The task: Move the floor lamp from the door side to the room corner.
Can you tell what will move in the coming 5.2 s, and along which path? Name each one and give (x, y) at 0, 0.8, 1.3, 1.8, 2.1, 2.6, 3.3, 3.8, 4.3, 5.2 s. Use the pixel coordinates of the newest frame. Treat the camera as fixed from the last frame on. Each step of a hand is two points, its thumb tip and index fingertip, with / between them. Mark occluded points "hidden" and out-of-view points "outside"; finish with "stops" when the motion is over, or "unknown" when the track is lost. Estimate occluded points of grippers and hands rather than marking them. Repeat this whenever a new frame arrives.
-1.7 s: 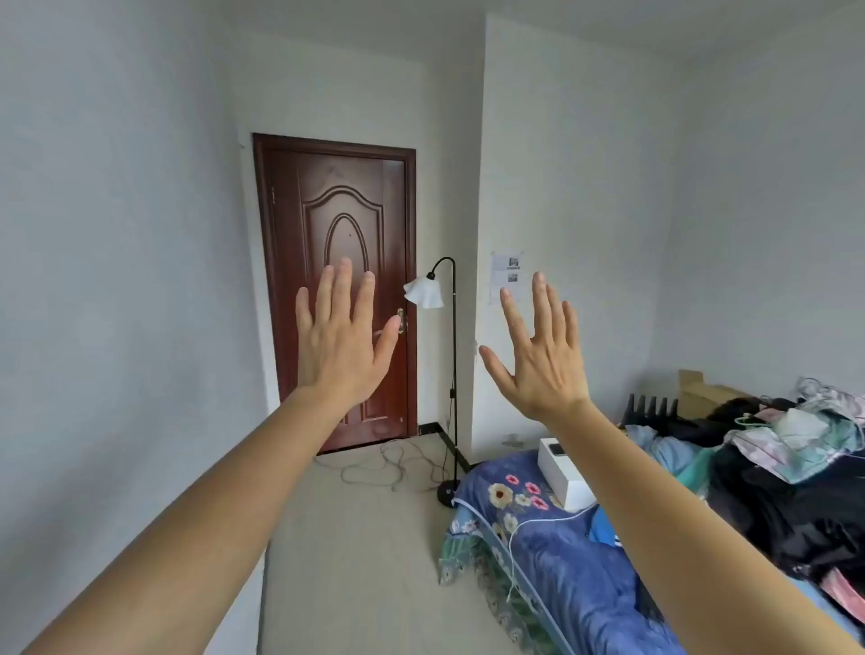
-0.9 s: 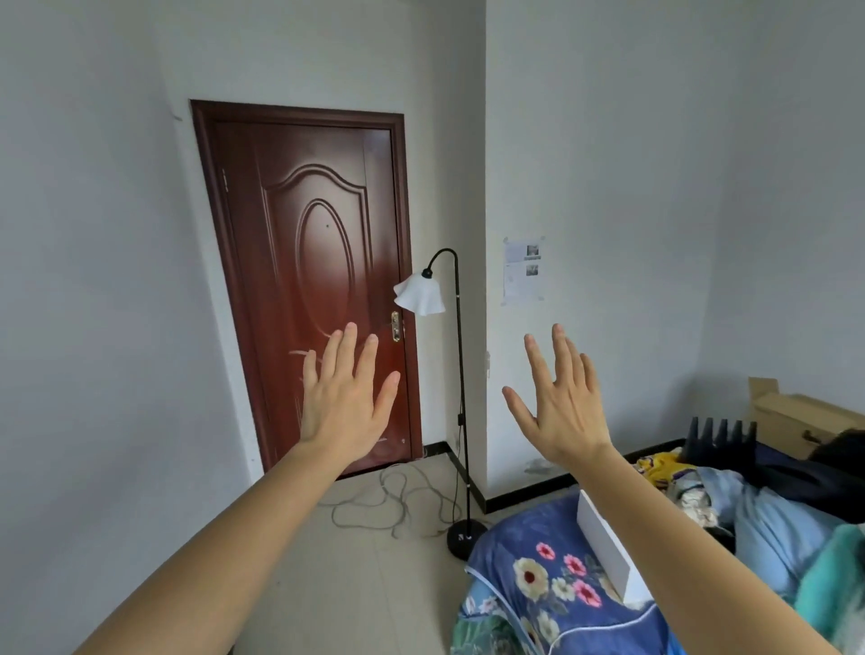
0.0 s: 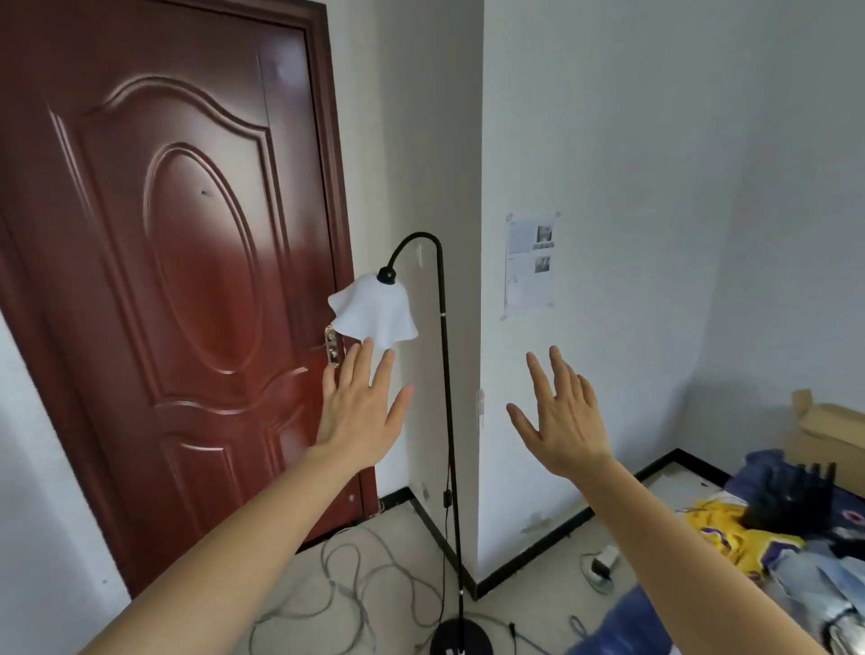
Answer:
black floor lamp with white shade: (449, 405) (449, 405) (477, 411) (465, 430) (461, 434) (488, 442) (582, 597) outside hidden hidden
black power cord with switch and plug: (446, 527) (446, 527) (446, 527) (449, 538) (448, 543) (453, 539) (433, 632) outside outside hidden
left hand: (405, 386)/(386, 351) (448, 343)/(437, 337) (451, 331)/(446, 345) (454, 331)/(449, 348) (463, 336)/(462, 352) (463, 344)/(450, 363) (463, 412)/(458, 453) outside unknown
right hand: (513, 401)/(535, 355) (481, 401)/(498, 376) (441, 436)/(470, 430) (441, 429)/(442, 440) (448, 443)/(450, 455) (449, 447)/(447, 462) (457, 556)/(434, 560) outside unknown

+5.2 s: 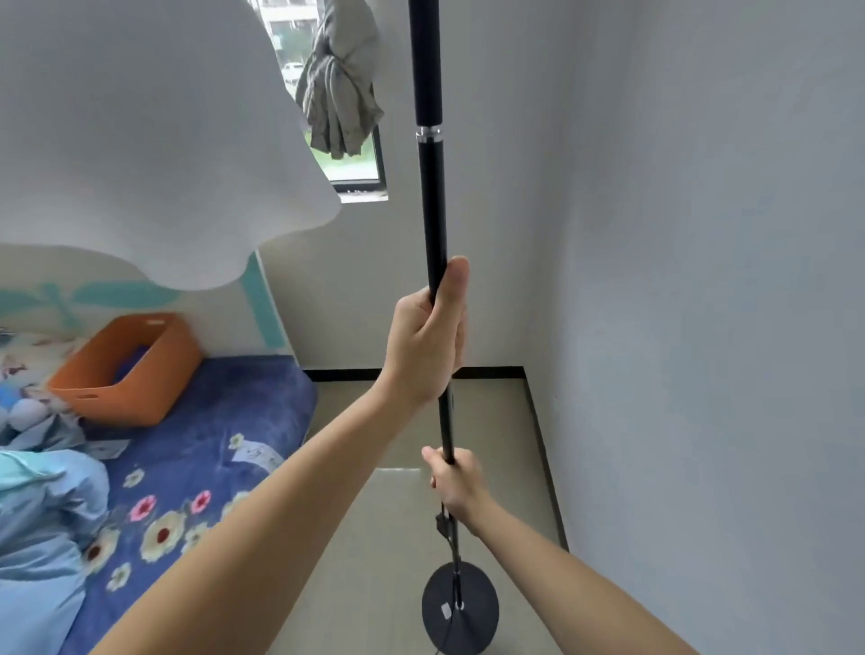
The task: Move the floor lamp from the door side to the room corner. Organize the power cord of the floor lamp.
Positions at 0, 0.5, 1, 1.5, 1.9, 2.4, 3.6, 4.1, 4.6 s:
black floor lamp with white shade: (441, 331) (406, 229) (450, 199) (472, 188) (477, 185) (476, 200) (475, 202) (465, 151) (463, 144)
black power cord with switch and plug: (442, 527) (401, 340) (433, 275) (456, 270) (448, 260) (448, 279) (457, 231) (464, 249) (462, 249)
left hand: (464, 260)/(437, 327) (408, 183)/(391, 215) (456, 161)/(443, 185) (483, 161)/(474, 178) (487, 163)/(480, 180) (470, 214)/(475, 210) (468, 204)/(477, 198) (469, 152)/(481, 146) (481, 132)/(476, 144)
right hand: (426, 453)/(436, 476) (410, 320)/(413, 334) (440, 265)/(439, 282) (460, 244)/(461, 250) (466, 234)/(468, 238) (470, 244)/(471, 246) (481, 246)/(481, 245) (468, 233)/(468, 229) (470, 233)/(465, 231)

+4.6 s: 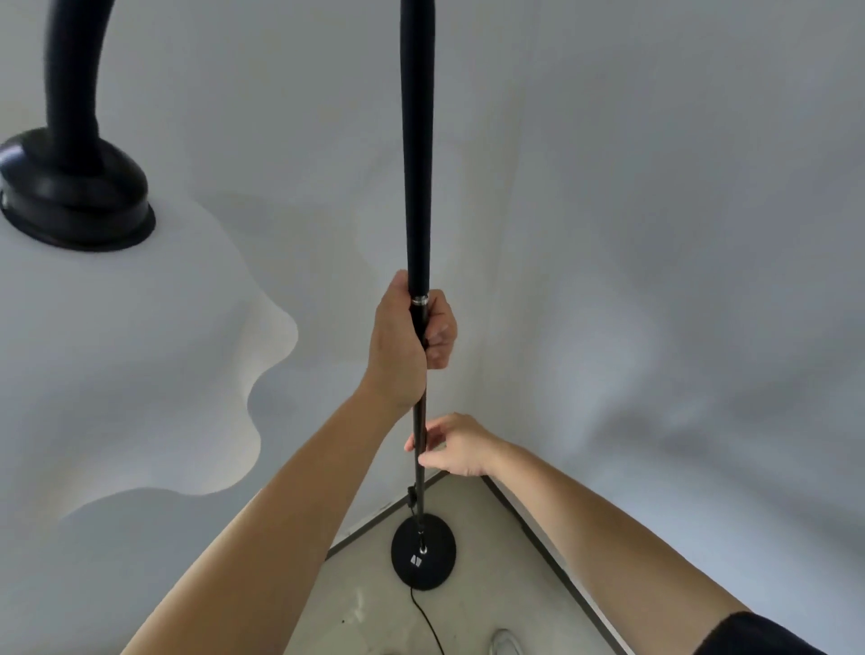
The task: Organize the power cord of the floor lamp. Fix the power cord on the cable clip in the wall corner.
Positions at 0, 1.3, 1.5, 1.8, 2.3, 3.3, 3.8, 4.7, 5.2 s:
black floor lamp with white shade: (420, 392) (417, 409) (422, 421) stops
black power cord with switch and plug: (412, 486) (528, 515) (525, 522) (556, 534) (609, 581) (601, 535) (612, 555) (629, 587) (623, 556)
left hand: (414, 274)/(431, 335) (441, 392)/(407, 375) (465, 475)/(445, 496) (519, 473)/(537, 484) (533, 440)/(554, 454) (552, 468)/(545, 465) (603, 525)/(608, 520) (619, 601)/(635, 574) (592, 510)/(590, 506)
right hand: (422, 456)/(405, 451) (543, 529)/(544, 558) (536, 532)/(532, 560) (563, 576)/(589, 607) (617, 625)/outside (675, 624)/(652, 642) (648, 573)/(624, 577) (684, 639)/(660, 634) outside

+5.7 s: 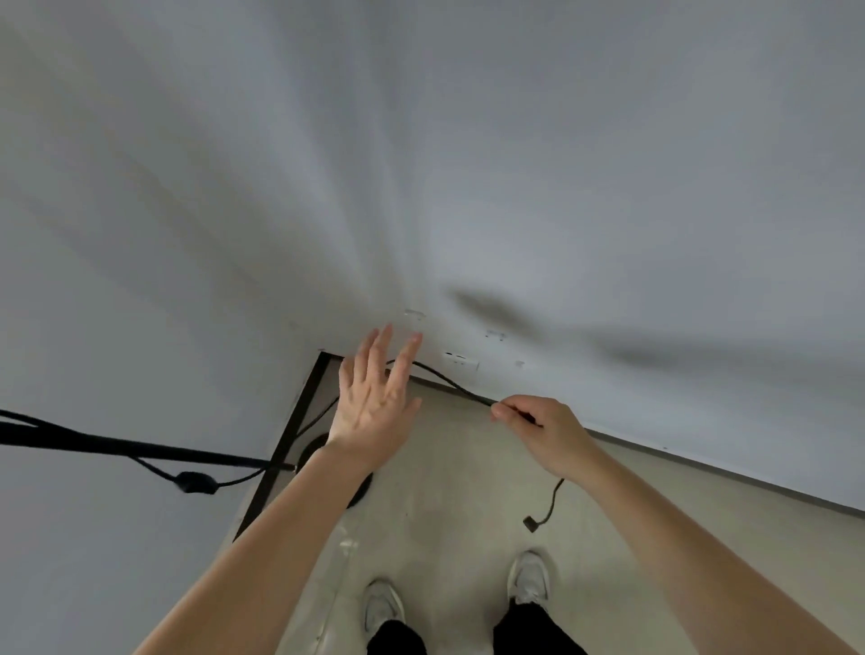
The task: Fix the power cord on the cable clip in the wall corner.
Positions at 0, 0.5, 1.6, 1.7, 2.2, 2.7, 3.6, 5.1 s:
black power cord with switch and plug: (419, 365) (424, 364) (421, 339) (420, 336) (411, 328) (418, 319) (428, 331) (441, 313)
left hand: (413, 396)/(410, 332) (410, 365)/(409, 361) (411, 336)/(411, 333) (409, 332)/(408, 329) (413, 331)/(412, 323) (405, 321)/(407, 321) (468, 339)/(465, 336) (499, 358)/(498, 354)
right hand: (498, 406)/(489, 419) (448, 374)/(443, 378) (440, 349)/(436, 357) (442, 348)/(438, 357) (433, 322)/(428, 322) (445, 336)/(443, 337) (499, 353)/(496, 360) (510, 373)/(510, 376)

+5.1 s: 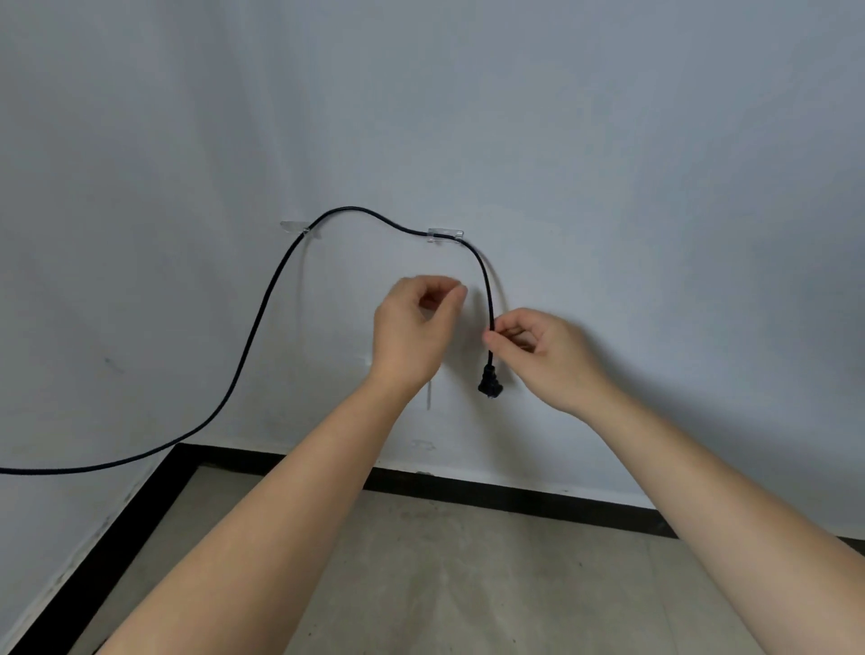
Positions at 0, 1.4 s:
left hand: (460, 290)/(459, 286) (467, 308)/(463, 310)
right hand: (486, 336)/(488, 336) (484, 376)/(488, 367)

